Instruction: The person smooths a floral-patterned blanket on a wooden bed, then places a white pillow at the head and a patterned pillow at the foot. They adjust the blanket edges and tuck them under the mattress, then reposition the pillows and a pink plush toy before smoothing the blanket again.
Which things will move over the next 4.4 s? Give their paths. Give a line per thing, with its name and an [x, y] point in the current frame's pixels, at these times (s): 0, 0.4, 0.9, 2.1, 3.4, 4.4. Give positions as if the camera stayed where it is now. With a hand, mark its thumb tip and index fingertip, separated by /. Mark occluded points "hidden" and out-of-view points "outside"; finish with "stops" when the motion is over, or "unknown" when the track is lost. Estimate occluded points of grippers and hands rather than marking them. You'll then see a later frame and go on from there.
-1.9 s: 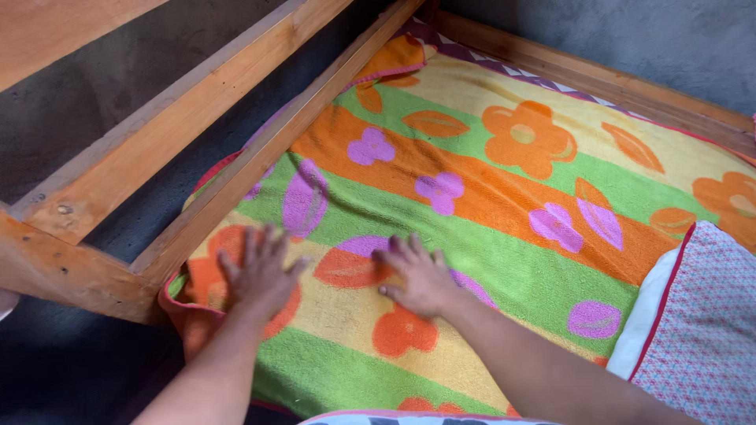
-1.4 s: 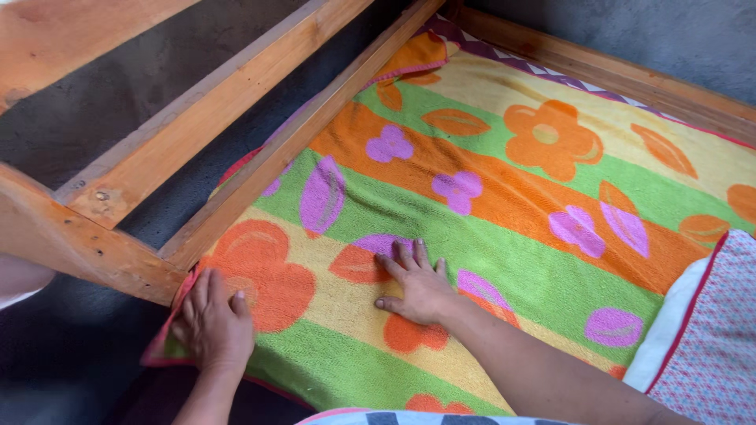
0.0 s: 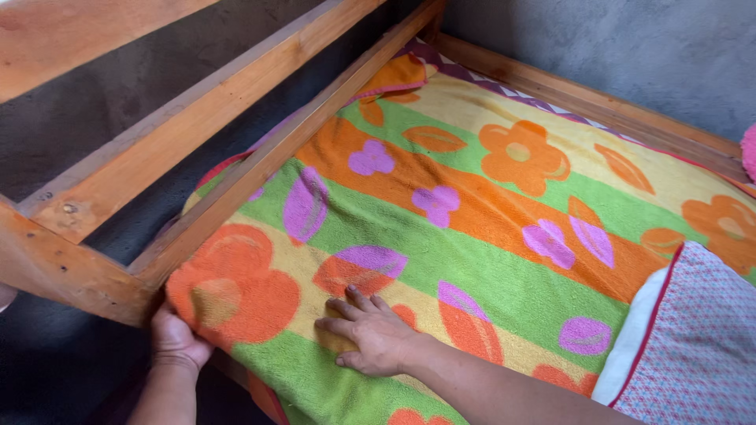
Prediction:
striped floral blanket: [514, 250] [515, 246] [516, 232] [518, 225] [531, 223] [523, 223]
left hand: [177, 279]/[205, 268] [199, 274]/[175, 286] [416, 290]/[413, 250] [408, 238]/[392, 203] [468, 226]/[466, 211] [401, 165]/[381, 136]
right hand: [339, 365]/[319, 319] [379, 327]/[375, 277] [481, 284]/[500, 255] [435, 222]/[450, 195] [468, 226]/[477, 203] [443, 196]/[465, 177]

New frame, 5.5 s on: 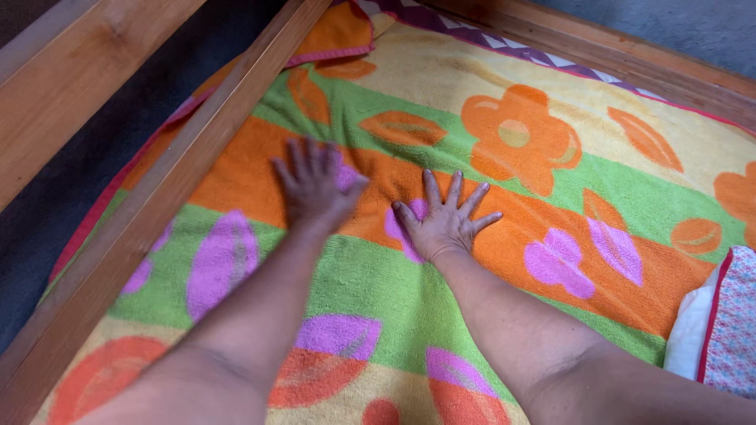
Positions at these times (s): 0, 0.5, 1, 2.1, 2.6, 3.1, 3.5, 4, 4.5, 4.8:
striped floral blanket: [526, 277] [514, 271] [531, 275] [555, 293] [564, 296] [539, 349] [539, 377] [548, 370] [591, 368] [591, 368]
left hand: [365, 176]/[325, 133] [393, 187]/[364, 145] [394, 184]/[366, 145] [356, 186]/[364, 146] [313, 179]/[283, 148] [248, 357]/[190, 286] outside/[229, 377] outside/[368, 383] outside outside
right hand: [394, 209]/[429, 174] [479, 181]/[515, 152] [685, 186]/[707, 189] [489, 212]/[530, 188] [483, 235]/[527, 205] [332, 387]/[357, 311] outside/[485, 386] outside outside outside

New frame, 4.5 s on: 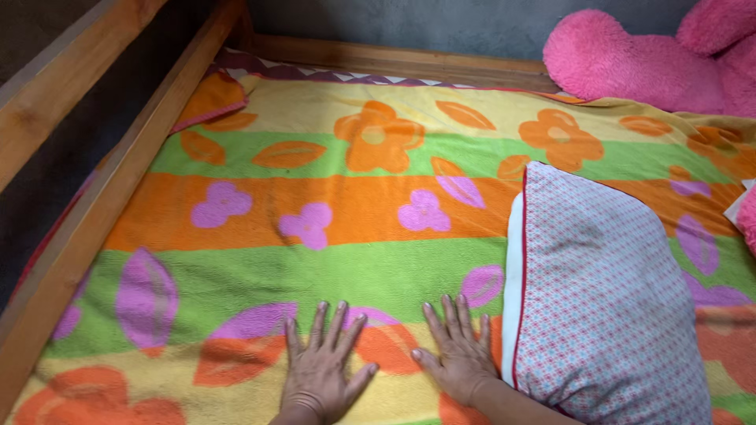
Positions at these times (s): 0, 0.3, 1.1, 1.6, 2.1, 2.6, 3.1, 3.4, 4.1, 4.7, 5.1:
striped floral blanket: [413, 234] [413, 234] [413, 234] [413, 234] [413, 234] [413, 234] [413, 234] [512, 243] [518, 242] [522, 239] [504, 234]
patterned pillow with red piping: [602, 295] [602, 295] [602, 295] [602, 295] [563, 302] [476, 290] [354, 301] stops
left hand: [377, 363]/[361, 311] [370, 366]/[363, 313] [365, 367]/[354, 315] [371, 347]/[350, 302] [581, 318]/[505, 266] [509, 306]/[481, 250] [520, 374]/[463, 287] outside/[539, 330] outside/[529, 335] outside/[530, 338] outside/[522, 352]
right hand: [414, 351]/[429, 304] [432, 341]/[435, 296] [523, 305]/[530, 275] [526, 303]/[534, 268] [644, 304]/[689, 277] [603, 297]/[584, 271] [513, 336]/[512, 299] [598, 372]/[606, 331] [605, 352]/[614, 306] [691, 387]/[727, 357] [633, 325]/[663, 295]

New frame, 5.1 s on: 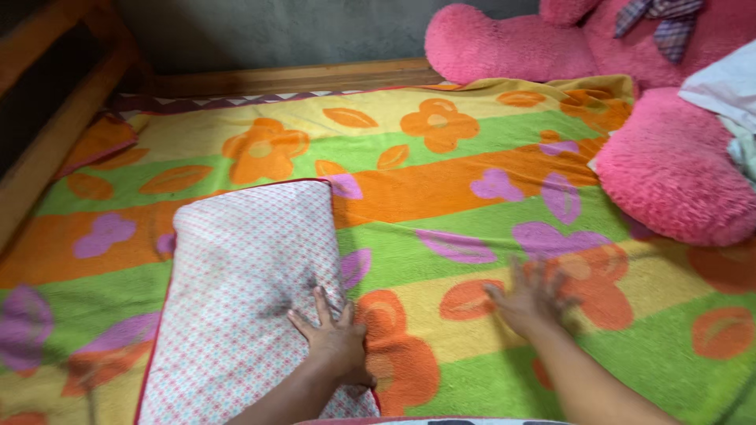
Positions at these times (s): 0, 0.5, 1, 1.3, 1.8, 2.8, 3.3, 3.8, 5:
striped floral blanket: [360, 224] [359, 224] [356, 219] [357, 219] [366, 217] [366, 235] [361, 241] [362, 244] [356, 216]
left hand: [374, 391]/[363, 327] [366, 374]/[352, 329] [337, 285]/[311, 245] [337, 282]/[314, 240] [333, 282]/[311, 242] [337, 289]/[310, 247] [337, 291]/[310, 250] [335, 292]/[308, 251] [334, 277]/[313, 239]
right hand: [488, 290]/[517, 257] [461, 236]/[486, 219] [394, 249]/[405, 221] [363, 235]/[374, 210] [368, 185]/[385, 163] [405, 145]/[420, 143] [421, 150]/[434, 154] [424, 129]/[444, 111] [520, 293]/[552, 262]

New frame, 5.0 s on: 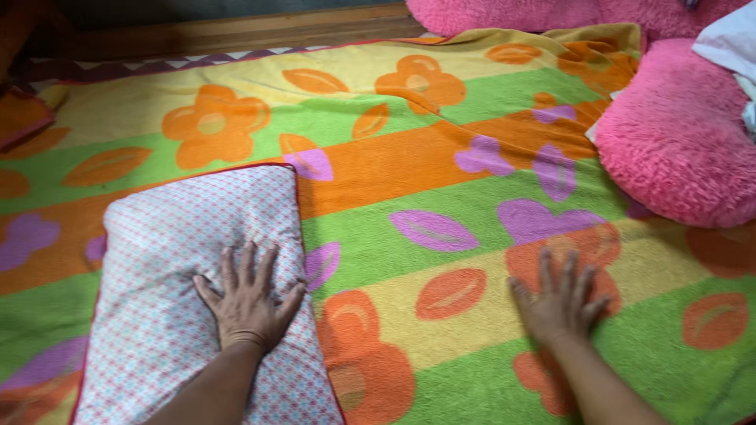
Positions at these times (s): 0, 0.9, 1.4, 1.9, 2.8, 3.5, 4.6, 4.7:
striped floral blanket: [325, 207] [243, 235] stops
patterned pillow with red piping: [201, 301] [201, 301] [201, 301] [201, 301] [257, 314] [434, 313] stops
left hand: [303, 287]/[274, 244] [422, 352]/[388, 289] outside/[404, 326] [407, 367]/[382, 325] [178, 410]/[166, 365] [432, 306]/[350, 318] [430, 311]/[365, 328] [432, 308]/[372, 318]
right hand: [510, 287]/[542, 251] [512, 319]/[531, 282] [513, 338]/[534, 296] [506, 338]/[505, 287] [304, 366]/[316, 298] [533, 298]/[528, 251] [511, 308]/[514, 248] [517, 309]/[508, 258]

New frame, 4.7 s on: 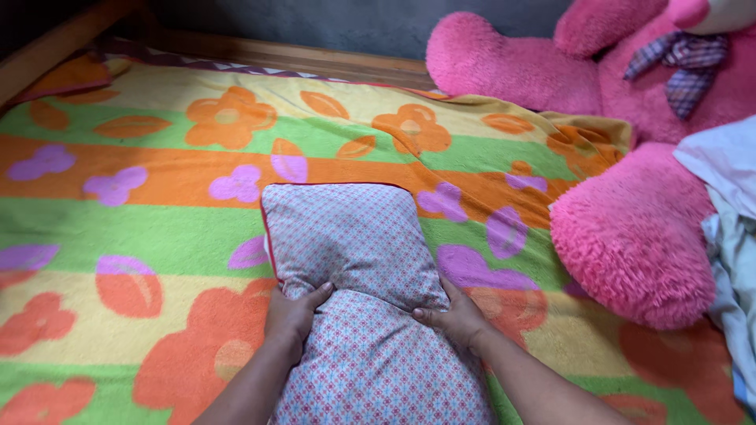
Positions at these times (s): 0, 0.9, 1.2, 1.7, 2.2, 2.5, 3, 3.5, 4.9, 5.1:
patterned pillow with red piping: [364, 307] [500, 312] [496, 313] [500, 279] [500, 279] [500, 279] [505, 288] [675, 268] outside outside
left hand: [331, 285]/[288, 282] [477, 332]/[411, 277] [460, 343]/[412, 284] [524, 302]/[508, 254] [525, 302]/[510, 255] [536, 304]/[519, 255] [469, 299]/[400, 277] [621, 295]/[577, 259] outside/[718, 245] outside
right hand: [416, 315]/[434, 274] [538, 292]/[570, 248] [521, 297]/[531, 264] [533, 290]/[548, 259] [539, 290]/[548, 262] [541, 294]/[548, 268] [542, 293]/[569, 259] outside outside outside

